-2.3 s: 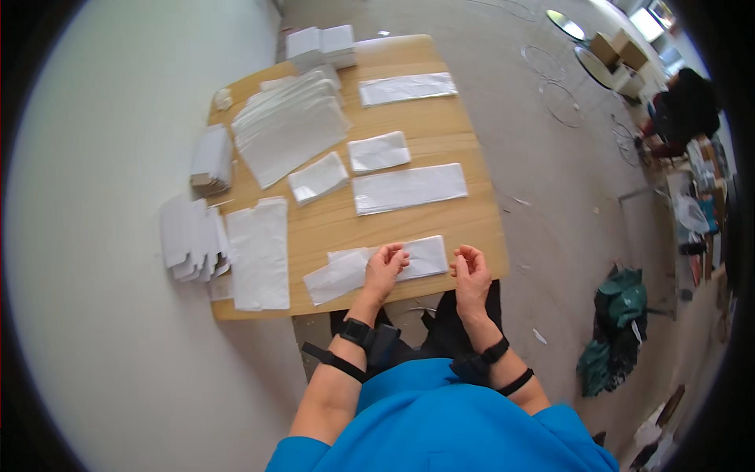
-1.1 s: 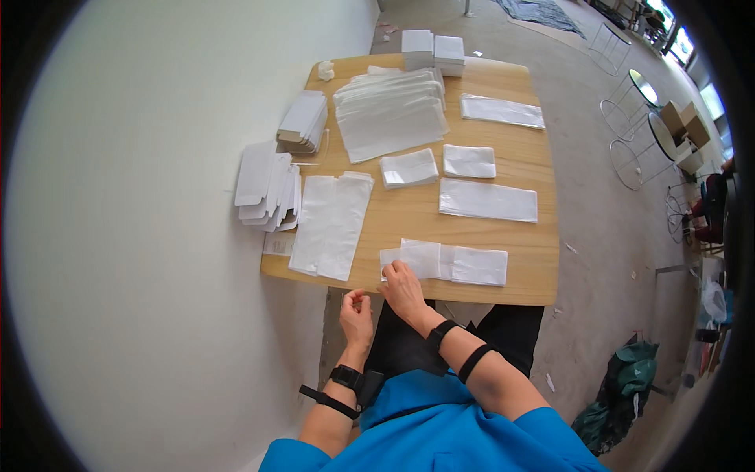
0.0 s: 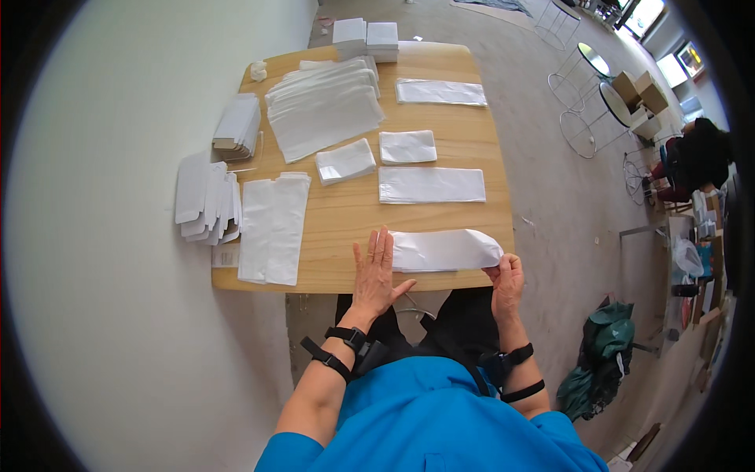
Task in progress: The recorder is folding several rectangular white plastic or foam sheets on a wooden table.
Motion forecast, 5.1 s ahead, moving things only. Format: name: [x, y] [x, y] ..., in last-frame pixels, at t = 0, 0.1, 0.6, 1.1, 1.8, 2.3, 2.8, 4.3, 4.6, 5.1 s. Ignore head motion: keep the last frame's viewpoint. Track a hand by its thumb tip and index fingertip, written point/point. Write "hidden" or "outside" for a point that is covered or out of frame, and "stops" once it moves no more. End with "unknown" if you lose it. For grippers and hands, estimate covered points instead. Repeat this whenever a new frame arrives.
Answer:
long white plastic sheet: [446, 249] [454, 250] [459, 250] [458, 249] [463, 246] [474, 243] stops
long white plastic sheet: [390, 249] [390, 249] [390, 249] [390, 249] [390, 249] [390, 249] [392, 252] [397, 252] [410, 248] [420, 254]
left hand: [413, 283]/[390, 234] [410, 284]/[389, 238] [398, 286]/[390, 249] [400, 288]/[402, 253] [399, 289]/[400, 254] [396, 284]/[392, 251] [394, 276]/[392, 259] [375, 251]/[374, 252] [407, 257]/[401, 258] [401, 270]/[386, 255]
right hand: [505, 256]/[500, 256] [509, 257]/[505, 257] [509, 258]/[505, 258] [509, 259]/[506, 261] [501, 254]/[508, 256] [465, 260]/[468, 250] [417, 255]/[415, 245] [416, 247]/[416, 244] [424, 236]/[418, 249] [477, 253]/[478, 244]

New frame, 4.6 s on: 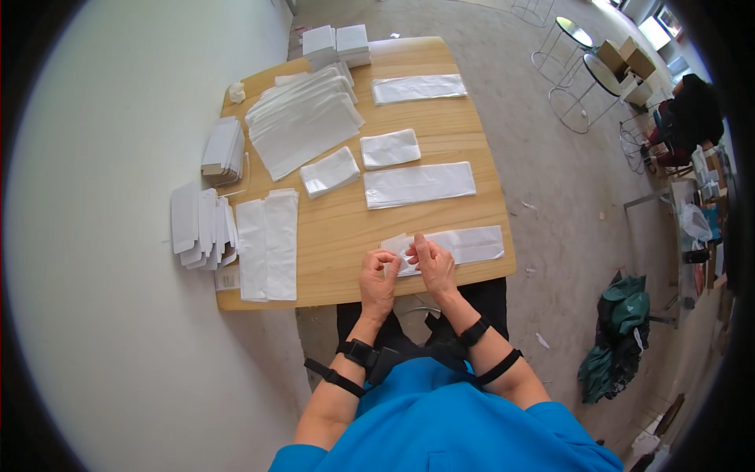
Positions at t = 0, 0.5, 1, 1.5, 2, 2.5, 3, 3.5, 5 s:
long white plastic sheet: [400, 253] [411, 257] [400, 257] [402, 257] [403, 256] [407, 251] [424, 250] stops
left hand: [399, 261]/[395, 262] [396, 275]/[378, 262] [381, 273]/[376, 274] [376, 267]/[374, 269] [377, 268]/[374, 269] [392, 267]/[388, 265] [412, 267]/[413, 260] [403, 267]/[402, 259] [402, 265]/[398, 260]
right hand: [414, 239]/[411, 251] [472, 248]/[472, 238] [426, 265]/[422, 256] [420, 276]/[419, 256] [427, 273]/[420, 236] [401, 254]/[404, 265] [450, 244]/[454, 251] [445, 247]/[451, 255] [473, 247]/[472, 243]

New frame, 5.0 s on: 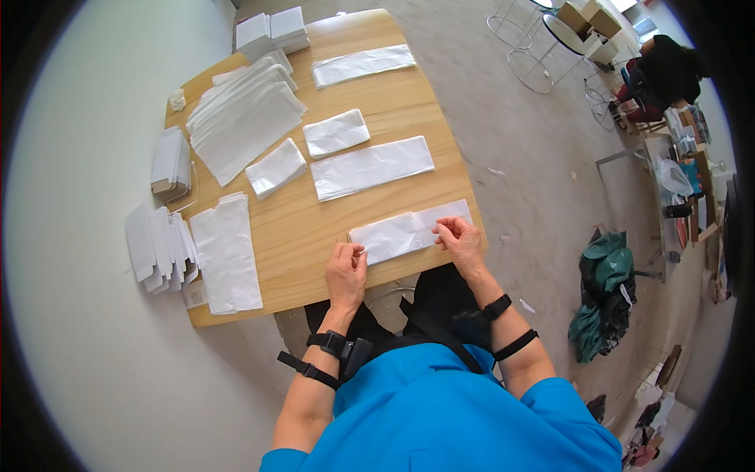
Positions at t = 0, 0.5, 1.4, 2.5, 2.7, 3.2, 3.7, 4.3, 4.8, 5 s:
long white plastic sheet: [422, 228] [422, 228] [422, 228] [422, 228] [422, 228] [415, 231] [415, 230] [420, 228] [415, 229] [407, 231]
long white plastic sheet: [386, 237] [384, 237] [377, 236] [350, 251] stops
left hand: [365, 254]/[360, 250] [365, 251]/[363, 248] [378, 251]/[376, 250] [348, 263]/[345, 255] [347, 261]/[345, 255] [348, 262]/[343, 253] [404, 279]/[392, 243] [405, 278]/[394, 241] [368, 257]/[360, 236] [334, 256]/[326, 241]
right hand: [439, 226]/[438, 221] [414, 232]/[424, 234] [385, 254]/[388, 244] [371, 249]/[376, 244] [377, 244]/[378, 241] [403, 231]/[405, 232] [459, 216]/[459, 216] [469, 213]/[469, 213] [436, 226]/[437, 227] [397, 239]/[405, 242]

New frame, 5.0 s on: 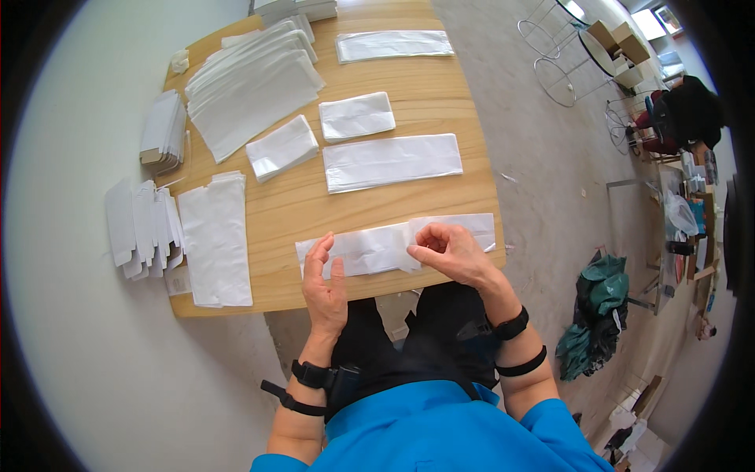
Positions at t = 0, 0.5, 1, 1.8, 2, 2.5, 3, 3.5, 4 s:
left hand: [340, 260]/[333, 241] [371, 279]/[347, 235] [381, 280]/[377, 210] [365, 262]/[361, 259] [366, 259]/[363, 257] [344, 262]/[332, 252] [386, 268]/[391, 255] [387, 260]/[390, 254] [311, 263]/[298, 255]
right hand: [415, 249]/[422, 251] [438, 249]/[447, 220] [436, 262]/[423, 211] [454, 245]/[461, 226] [452, 253]/[458, 237] [461, 249]/[467, 232] [477, 227]/[482, 212] [482, 228]/[491, 213] [388, 248]/[378, 236]

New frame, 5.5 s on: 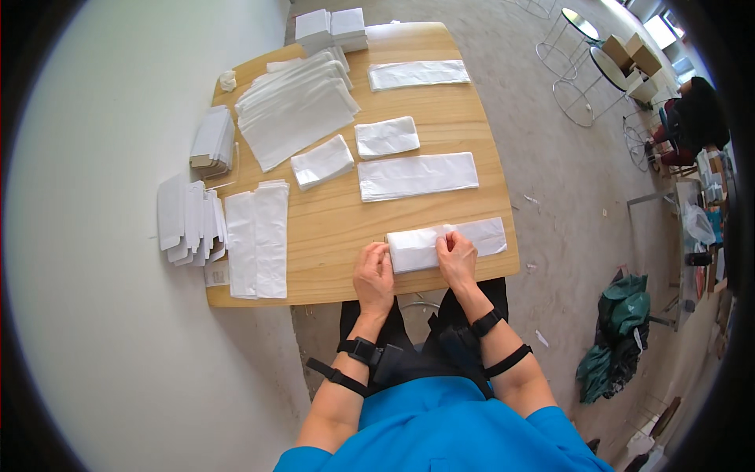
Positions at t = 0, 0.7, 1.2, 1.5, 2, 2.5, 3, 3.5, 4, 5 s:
right hand: [441, 238]/[443, 242] [444, 236]/[445, 239] [448, 235]/[452, 234] [484, 245]/[485, 238] [436, 247]/[440, 241] stops

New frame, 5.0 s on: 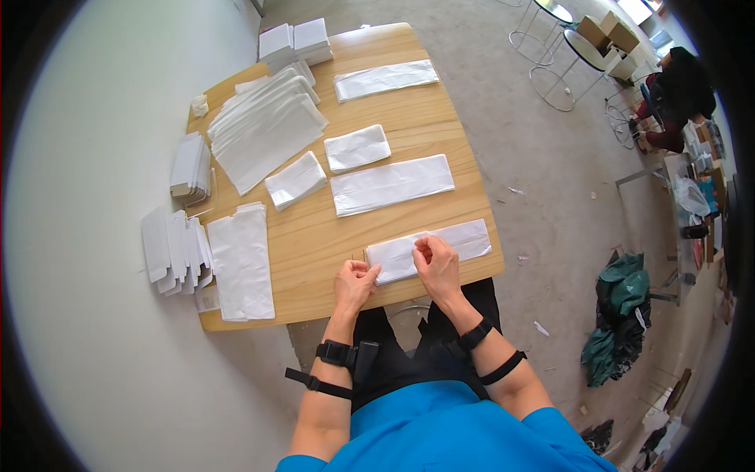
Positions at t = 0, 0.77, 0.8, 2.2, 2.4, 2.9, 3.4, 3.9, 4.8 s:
long white plastic sheet: [392, 184] [392, 184] [392, 184] [346, 276] [322, 323] [314, 365] [341, 357] [327, 363] [373, 261]
left hand: [375, 264]/[368, 269] [358, 251]/[370, 252] [353, 251]/[365, 251] [285, 284]/[295, 265] [290, 319]/[302, 298] [252, 380]/[266, 349] [274, 373]/[287, 341] [266, 375]/[278, 345] [317, 269]/[315, 277]
right hand: [417, 251]/[420, 245] [396, 208]/[401, 208] [387, 204]/[393, 202] [418, 241]/[405, 237] [409, 282]/[388, 289] [375, 322]/[366, 325] [408, 301]/[392, 308] [389, 337]/[382, 334] [430, 243]/[435, 238]

